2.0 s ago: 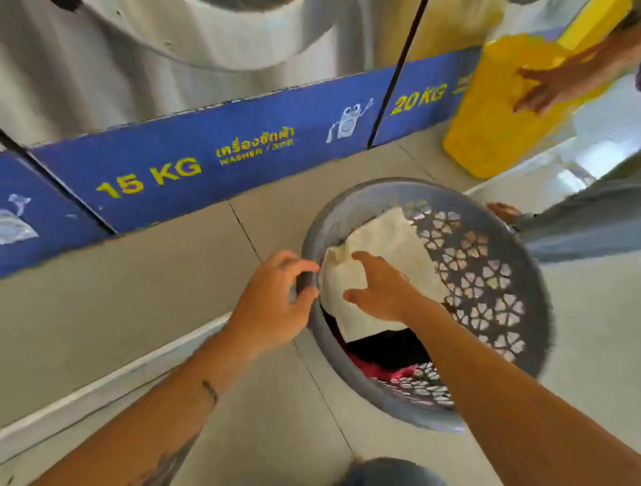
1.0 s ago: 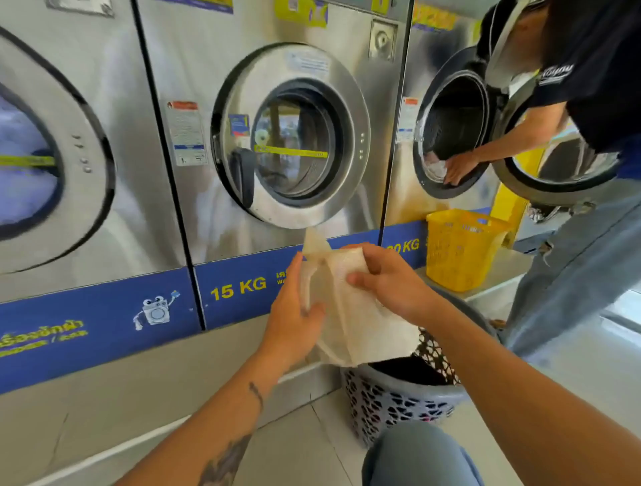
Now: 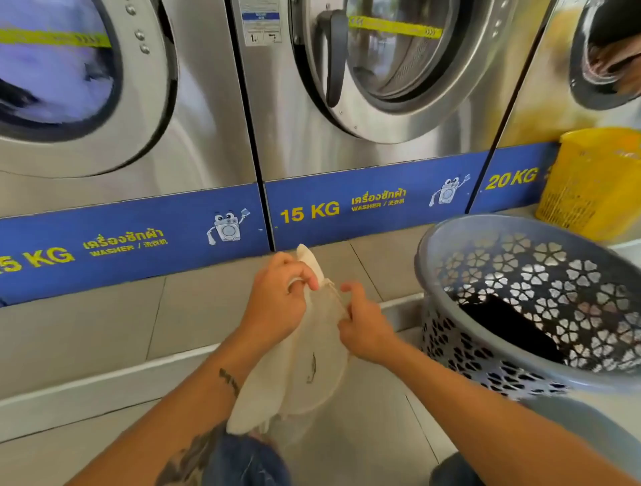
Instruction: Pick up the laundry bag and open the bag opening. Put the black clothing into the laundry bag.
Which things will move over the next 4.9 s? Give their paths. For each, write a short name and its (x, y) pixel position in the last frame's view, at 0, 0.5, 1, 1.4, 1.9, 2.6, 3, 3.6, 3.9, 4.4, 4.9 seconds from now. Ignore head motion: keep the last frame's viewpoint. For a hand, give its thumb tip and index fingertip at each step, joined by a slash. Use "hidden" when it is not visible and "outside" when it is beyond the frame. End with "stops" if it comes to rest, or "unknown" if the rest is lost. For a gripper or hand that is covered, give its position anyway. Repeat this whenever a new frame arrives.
white mesh laundry bag: (298, 356) (384, 321) (403, 325) (408, 315) (395, 310) (375, 290) (371, 292) (369, 289) (363, 291) (376, 305) (353, 309)
black clothing: (511, 329) (511, 329) (511, 329) (511, 329) (485, 312) (456, 280) (437, 278) (441, 269) (419, 277) (424, 275) (388, 323)
left hand: (292, 283)/(314, 287) (378, 292)/(390, 243) (398, 271)/(420, 252) (396, 265)/(419, 252) (377, 249)/(405, 241) (373, 231)/(395, 211) (375, 227)/(392, 209) (378, 234)/(399, 212) (371, 230)/(390, 207) (382, 245)/(394, 225) (344, 234)/(360, 226)
right hand: (337, 322)/(336, 292) (421, 275)/(403, 256) (491, 327)/(477, 295) (484, 367)/(465, 324) (482, 302)/(471, 294) (402, 317)/(398, 305) (440, 296)/(450, 250) (390, 328)/(380, 287) (413, 301)/(402, 246) (412, 276)/(401, 254) (360, 328)/(342, 316)

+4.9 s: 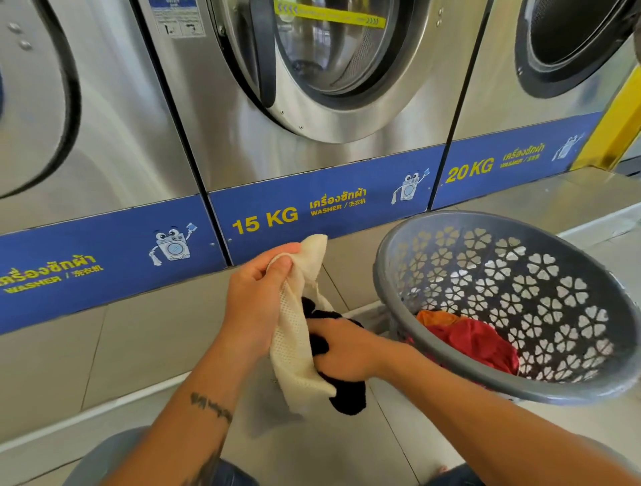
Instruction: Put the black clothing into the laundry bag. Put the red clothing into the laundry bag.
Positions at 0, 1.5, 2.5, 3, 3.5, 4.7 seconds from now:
white mesh laundry bag: (295, 346) (279, 364) (353, 349) (375, 344) (382, 334) (318, 345)
black clothing: (335, 361) (302, 338) hidden hidden hidden hidden
red clothing: (481, 344) (481, 344) (481, 344) (481, 344) (456, 334) (385, 298)
left hand: (283, 255)/(300, 244) (269, 291)/(292, 297) (347, 290)/(370, 274) (377, 280)/(392, 263) (390, 289)/(400, 267) (314, 264)/(323, 232)
right hand: (313, 358)/(292, 346) (292, 367)/(275, 357) (433, 300)/(422, 260) (450, 347)/(429, 310) (464, 378)/(445, 356) (351, 343)/(345, 344)

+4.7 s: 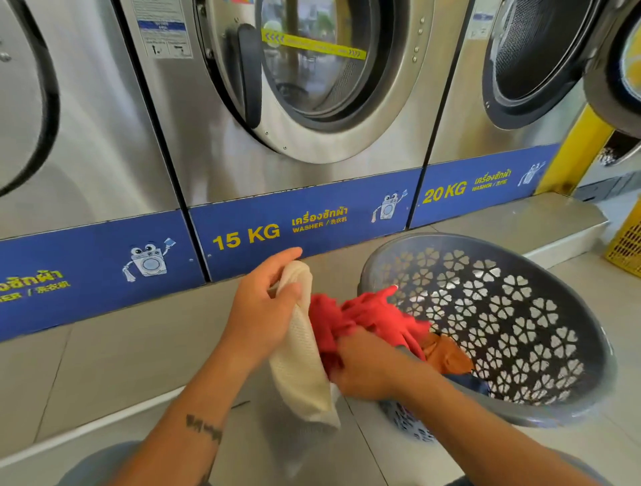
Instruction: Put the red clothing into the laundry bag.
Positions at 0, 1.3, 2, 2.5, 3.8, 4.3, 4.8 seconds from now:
white mesh laundry bag: (298, 366) (304, 359) (308, 363) (290, 379) (251, 463) (278, 431) (299, 464)
red clothing: (363, 323) (365, 310) (351, 302) (342, 385) (244, 400) (300, 404) (290, 434)
left hand: (296, 283)/(305, 251) (299, 281)/(314, 252) (301, 281)/(311, 252) (282, 300)/(303, 276) (225, 388)/(250, 373) (231, 374)/(259, 365) (250, 399)/(280, 388)
right hand: (331, 363)/(326, 363) (355, 337)/(324, 326) (364, 317)/(369, 274) (320, 382)/(309, 332) (254, 424)/(233, 413) (283, 410)/(303, 396) (289, 425)/(300, 396)

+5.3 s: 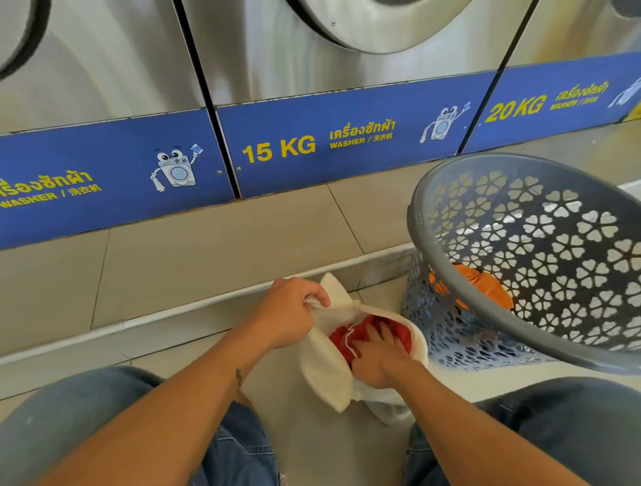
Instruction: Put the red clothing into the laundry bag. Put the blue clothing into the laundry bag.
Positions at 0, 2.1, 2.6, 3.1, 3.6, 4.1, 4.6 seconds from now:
white mesh laundry bag: (335, 361) (378, 306) (388, 295) (378, 294) (374, 309) (374, 311) (370, 294)
red clothing: (369, 339) (397, 298) (410, 283) (419, 286) (424, 294) (428, 302) hidden
blue clothing: hidden hidden (471, 297) (433, 222) (413, 264) (423, 265) (417, 245)
left hand: (299, 306)/(332, 306) (366, 252)/(382, 250) (381, 224)/(398, 215) (385, 170)/(396, 159) (380, 194)/(393, 179) (383, 194)/(401, 180) (386, 186)/(400, 166)

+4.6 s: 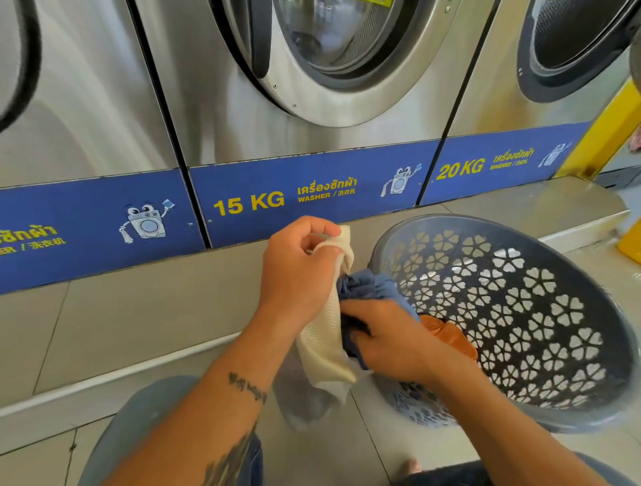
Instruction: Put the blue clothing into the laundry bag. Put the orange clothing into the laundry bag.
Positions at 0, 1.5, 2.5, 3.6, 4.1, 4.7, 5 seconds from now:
white mesh laundry bag: (319, 351) (311, 354) (307, 414) (313, 406) (339, 373) (360, 369) (338, 360)
red clothing: hidden hidden hidden (357, 377) (375, 373) (397, 368) (371, 355)
blue clothing: (369, 299) (352, 326) (316, 378) (325, 368) (359, 351) (374, 348) (354, 339)
orange clothing: (449, 337) (449, 337) (449, 337) (449, 337) (449, 337) (449, 337) (421, 326)
left hand: (332, 249)/(343, 233) (316, 255)/(327, 242) (265, 353)/(275, 346) (289, 335)/(314, 337) (338, 291)/(367, 292) (343, 296)/(363, 295) (330, 302)/(350, 300)
right hand: (355, 332)/(329, 325) (379, 307)/(378, 297) (334, 413)/(334, 365) (331, 411)/(328, 392) (432, 327)/(409, 295) (437, 340)/(416, 301) (422, 358)/(406, 310)

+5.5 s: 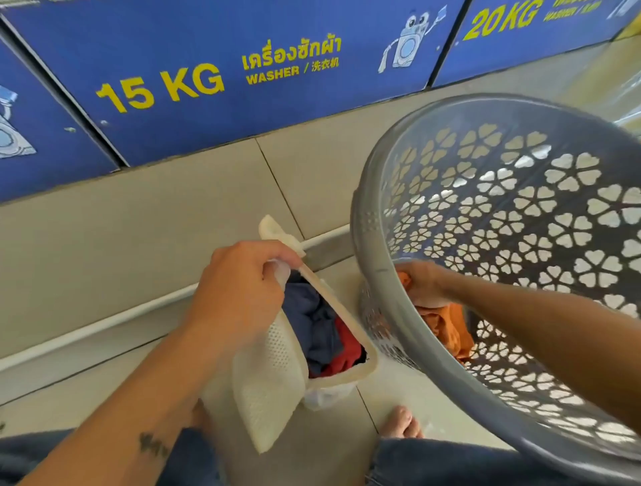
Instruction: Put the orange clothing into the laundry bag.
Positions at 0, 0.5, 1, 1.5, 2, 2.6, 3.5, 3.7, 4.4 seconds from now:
white mesh laundry bag: (290, 356) (269, 439) outside (250, 475) (262, 469) outside (177, 478) (180, 474) (199, 468)
red clothing: (346, 351) (362, 469) hidden hidden hidden hidden hidden hidden hidden
blue clothing: (311, 326) (305, 387) hidden hidden hidden hidden hidden hidden hidden
orange clothing: (441, 321) outside hidden outside outside outside (154, 471) (201, 414) outside
left hand: (270, 257)/(306, 264) (241, 231)/(308, 241) (256, 310)/(286, 297) (259, 268)/(270, 265) (203, 334)/(217, 330) (142, 416)/(150, 407) (145, 369)/(156, 366) (136, 383)/(146, 372) (148, 381)/(158, 360)
right hand: (400, 299)/(385, 281) (498, 259)/(483, 213) (277, 438)/(245, 354) (368, 384)/(353, 273) (352, 390)/(344, 354) (195, 422)/(200, 394) (153, 446)/(127, 407) (201, 418)/(198, 364) (219, 414)/(239, 365)

